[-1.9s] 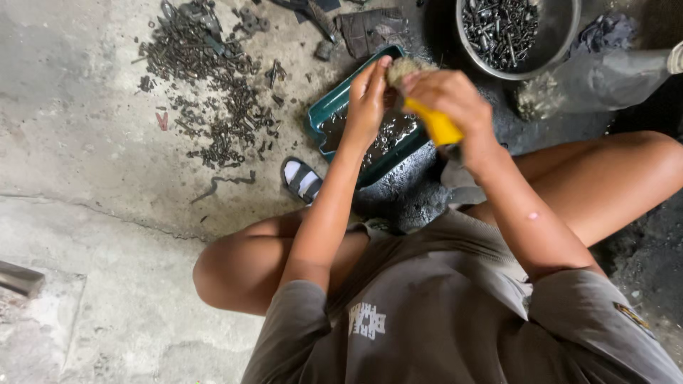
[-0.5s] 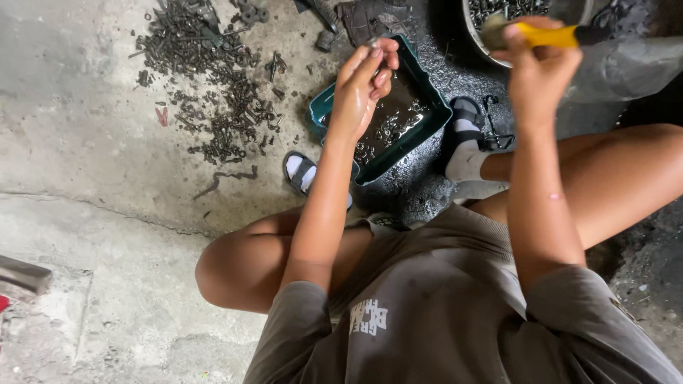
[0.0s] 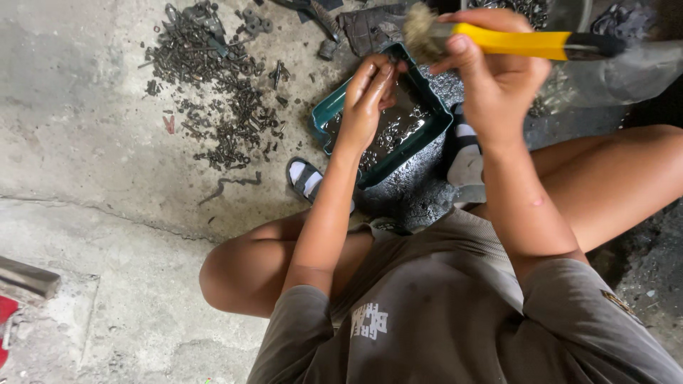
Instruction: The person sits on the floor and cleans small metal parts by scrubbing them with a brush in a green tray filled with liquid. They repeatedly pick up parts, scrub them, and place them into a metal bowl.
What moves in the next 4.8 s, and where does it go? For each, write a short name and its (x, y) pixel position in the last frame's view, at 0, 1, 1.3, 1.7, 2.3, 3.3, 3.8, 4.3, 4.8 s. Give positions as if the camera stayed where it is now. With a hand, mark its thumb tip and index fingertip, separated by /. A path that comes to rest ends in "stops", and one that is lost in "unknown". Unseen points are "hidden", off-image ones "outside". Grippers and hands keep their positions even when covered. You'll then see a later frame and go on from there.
yellow-handled brush: (502, 43) (480, 69) (482, 66) (495, 31) (490, 34) (439, 83) (452, 82) (597, 13) (478, 65)
small metal bolts: (391, 62) (396, 72) (399, 76) (413, 75) hidden (396, 81) (422, 74) (385, 80) (387, 91)
left hand: (388, 69)/(394, 70) (388, 75)/(400, 71) (391, 73)/(403, 72) (406, 80)/(417, 82) (422, 85)/(430, 81) (412, 79)/(416, 77) (409, 79)/(419, 69) (390, 75)/(403, 60) (387, 65)/(395, 95)
right hand: (455, 42)/(462, 25) (432, 68)/(441, 64) (447, 63)/(455, 60) (477, 14)/(479, 22) (485, 5)/(485, 11) (417, 87)/(417, 66) (427, 78)/(433, 66) (571, 1)/(580, 9) (462, 51)/(463, 56)

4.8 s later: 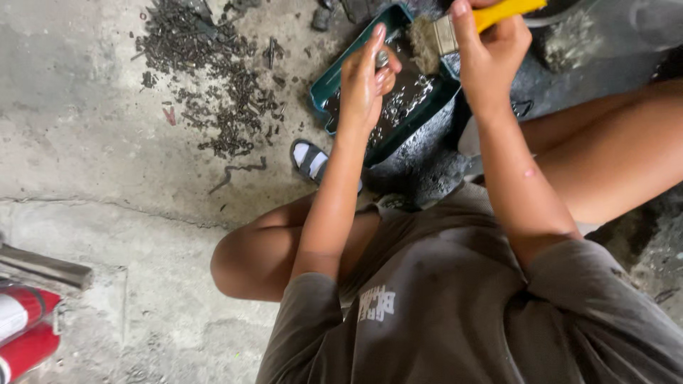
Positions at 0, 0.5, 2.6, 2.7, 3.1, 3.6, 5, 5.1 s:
yellow-handled brush: (480, 20) (472, 8) (439, 64) (436, 69) (439, 55) (432, 62) (442, 64) (442, 57)
small metal bolts: (381, 60) (399, 68) hidden hidden hidden hidden hidden hidden
left hand: (378, 31)/(391, 64) (390, 38)/(400, 60) unknown
right hand: (461, 5)/(464, 11) (449, 4)/(449, 6) (421, 60)/(445, 62) (416, 60)/(424, 61) (418, 42)/(421, 44) (404, 54)/(405, 59) (420, 62)/(419, 51) (420, 54)/(417, 43)

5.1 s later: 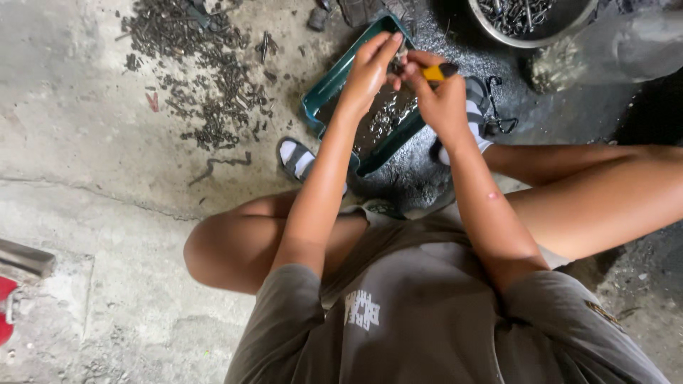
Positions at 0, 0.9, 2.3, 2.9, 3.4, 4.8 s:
yellow-handled brush: (431, 74) outside (432, 73) outside (404, 88) (550, 23)
handful of small metal parts: (398, 60) (380, 63) (384, 62) (374, 66) (380, 59) (371, 67)
left hand: (399, 34)/(405, 48) (381, 29)/(395, 52) (371, 38)/(390, 45) (367, 39)/(387, 47) (365, 32)/(385, 37) (367, 38)/(383, 51)
right hand: (410, 68)/(408, 57) outside (402, 61)/(401, 61) outside (375, 83)/(390, 60) outside

